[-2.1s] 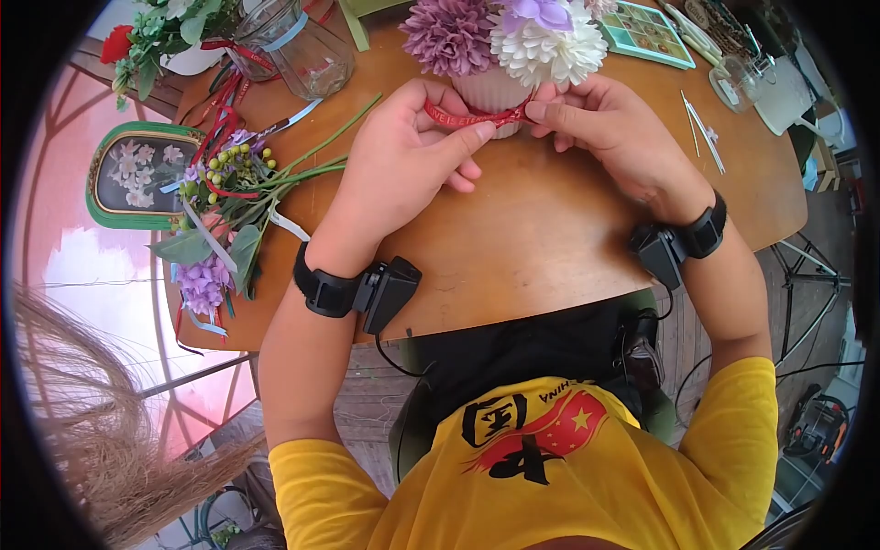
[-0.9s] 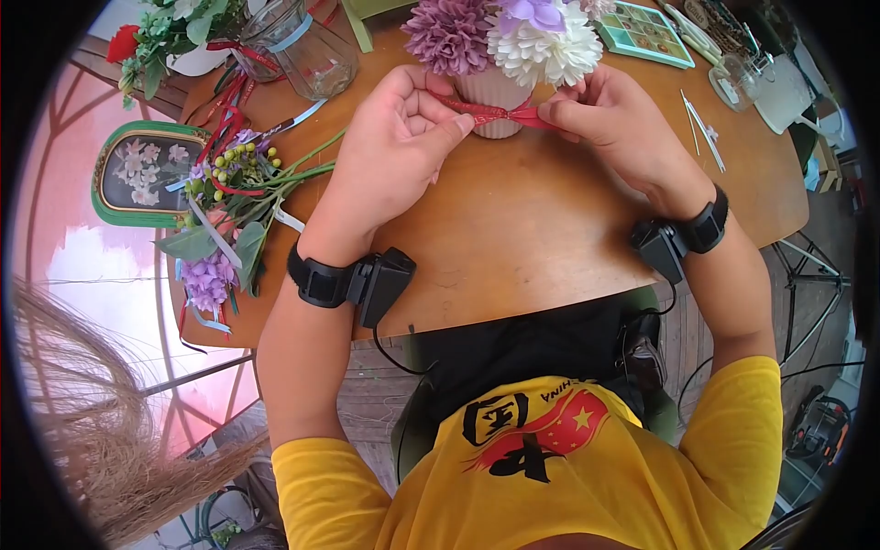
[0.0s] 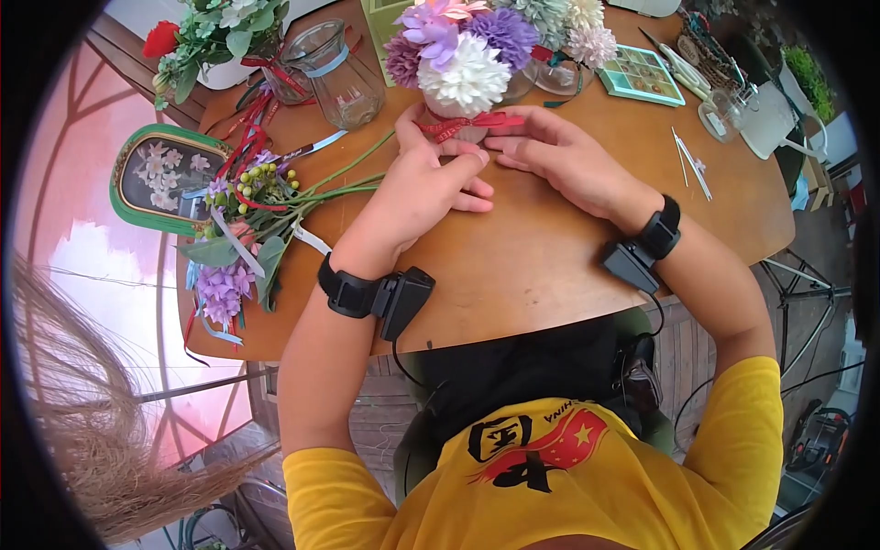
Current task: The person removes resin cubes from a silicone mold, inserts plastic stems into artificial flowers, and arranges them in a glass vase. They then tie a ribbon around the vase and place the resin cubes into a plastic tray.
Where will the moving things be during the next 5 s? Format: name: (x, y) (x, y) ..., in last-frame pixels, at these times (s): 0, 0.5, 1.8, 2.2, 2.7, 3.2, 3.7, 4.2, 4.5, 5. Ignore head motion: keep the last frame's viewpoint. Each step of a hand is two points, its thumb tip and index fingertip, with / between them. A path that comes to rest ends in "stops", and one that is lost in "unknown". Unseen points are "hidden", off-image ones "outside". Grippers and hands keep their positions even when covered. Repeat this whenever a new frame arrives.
pink ribbed vase with flowers: (458, 94) (415, 77) (404, 68) (402, 70) (409, 73) (405, 72) (404, 69) (393, 58) stops
red ribbon bow with gold lettering: (470, 124) (427, 99) (409, 86) (409, 84) (415, 86) (410, 90) (406, 89) (396, 84) stops
left hand: (482, 148)/(432, 112) (449, 119)/(394, 92) (387, 104)/(370, 87) (399, 108)/(377, 75) (410, 115)/(389, 84) (406, 110)/(388, 84) (412, 110)/(387, 77) (347, 96)/(343, 83) (346, 94)/(288, 82) (361, 88)/(297, 77)
right hand: (513, 146)/(492, 121) (456, 125)/(442, 113) (439, 126)/(429, 110) (437, 124)/(435, 79) (441, 129)/(427, 79) (442, 135)/(427, 82) (439, 137)/(431, 72) (438, 144)/(418, 112) (431, 146)/(400, 105) (431, 148)/(402, 102)

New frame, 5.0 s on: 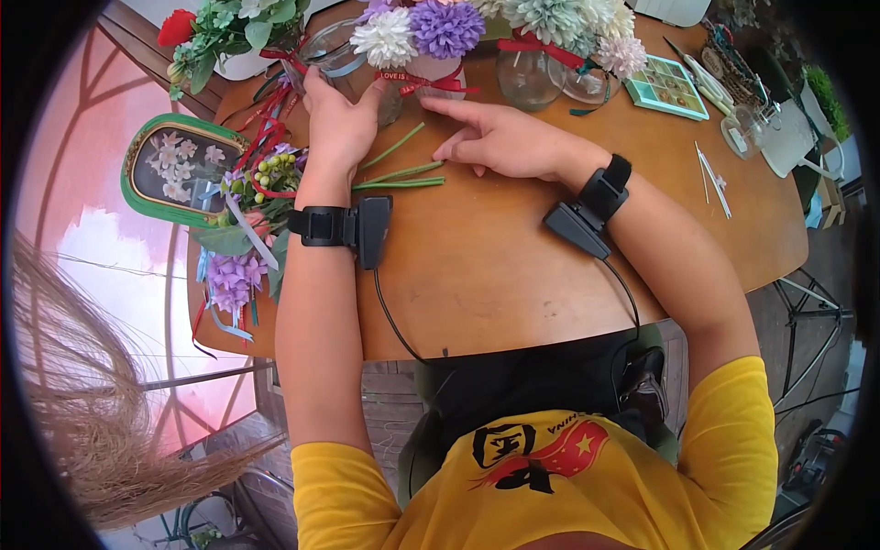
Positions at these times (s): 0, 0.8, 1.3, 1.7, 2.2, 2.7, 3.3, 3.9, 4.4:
glass vase with blue ribbon: (355, 69) (346, 130) (360, 154) (435, 182) (447, 169) (444, 153) (471, 156) (569, 165) (572, 169)
purple hydrangea bouquet: (259, 220) (237, 235) (233, 240) (262, 275) (399, 382) (630, 293) hidden hidden hidden
long pale gray-blue ribbon: hidden hidden hidden hidden hidden (397, 352) (590, 365) stops
left hand: (384, 85)/(318, 72) (379, 147)/(348, 109) (395, 175)/(364, 107) (461, 218)/(452, 114) (466, 201)/(451, 103) (472, 184)/(440, 93) (491, 194)/(458, 133) (576, 217)/(542, 149) (470, 202)/(464, 133)
right hand: (456, 151)/(427, 103) (426, 204)/(413, 170) (396, 260)/(374, 226) (456, 286)/(468, 266) (616, 287)/(613, 276) (752, 277)/(753, 264) (814, 234)/(798, 232) (825, 126)/(791, 111) (665, 25)/(632, 21)

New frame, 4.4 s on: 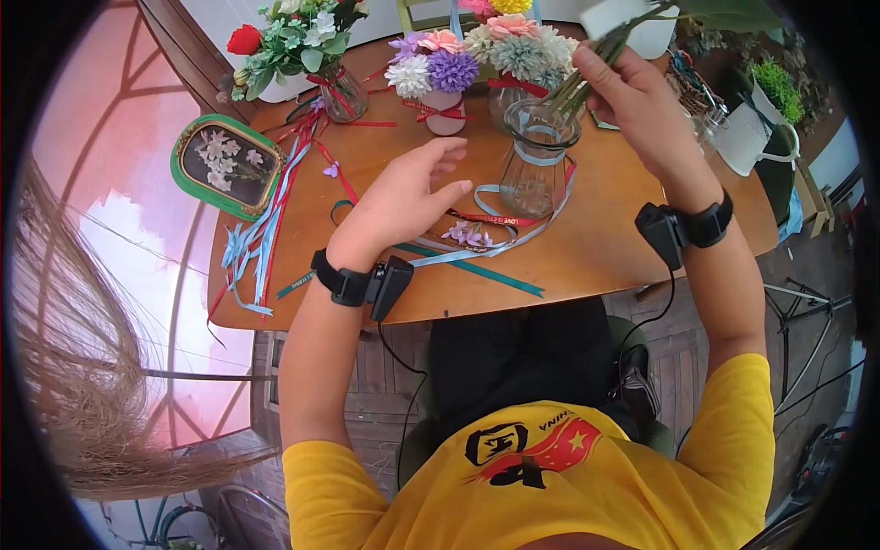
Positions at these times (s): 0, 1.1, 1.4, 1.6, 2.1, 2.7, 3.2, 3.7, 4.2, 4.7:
glass vase with blue ribbon: (536, 162) (533, 174) (532, 194) (534, 196) (463, 192) (369, 150) (371, 117) (372, 106) stops
purple hydrangea bouquet: (646, 21) (548, 35) (545, 82) (516, 73) (366, 102) (286, 89) (299, 60) (309, 54) stops
long pale gray-blue ribbon: (533, 234) (533, 234) (533, 234) (533, 234) (533, 234) (533, 234) (542, 225) (486, 220) (435, 207) (392, 180)
dark green ribbon: (447, 258) (447, 258) (447, 258) (447, 258) (447, 258) (447, 258) (447, 258) (447, 258) (416, 232) (360, 193)
long red printed ribbon: (488, 220) (488, 220) (488, 220) (488, 220) (488, 220) (488, 220) (478, 222) (423, 207) (341, 194) (355, 171)
small purple flower sprig: (467, 235) (467, 235) (467, 235) (467, 235) (467, 235) (467, 235) (467, 235) (467, 235) (396, 213) hidden
left hand: (466, 185)/(462, 141) (547, 160)/(514, 88) (545, 188)/(513, 121) (547, 191)/(521, 139) (465, 180)/(453, 168) (375, 137)/(352, 165) (376, 103)/(361, 109) (384, 130)/(344, 100) (394, 239)/(384, 204) (328, 187)/(316, 176)
right hand: (576, 55)/(564, 58) (537, 133)/(531, 114) (548, 177)/(532, 135) (542, 168)/(530, 145) (525, 217)/(516, 178) (550, 243)/(539, 216) (541, 236)/(544, 229) (481, 235)/(493, 229) (437, 205)/(437, 195) (482, 172)/(473, 181)

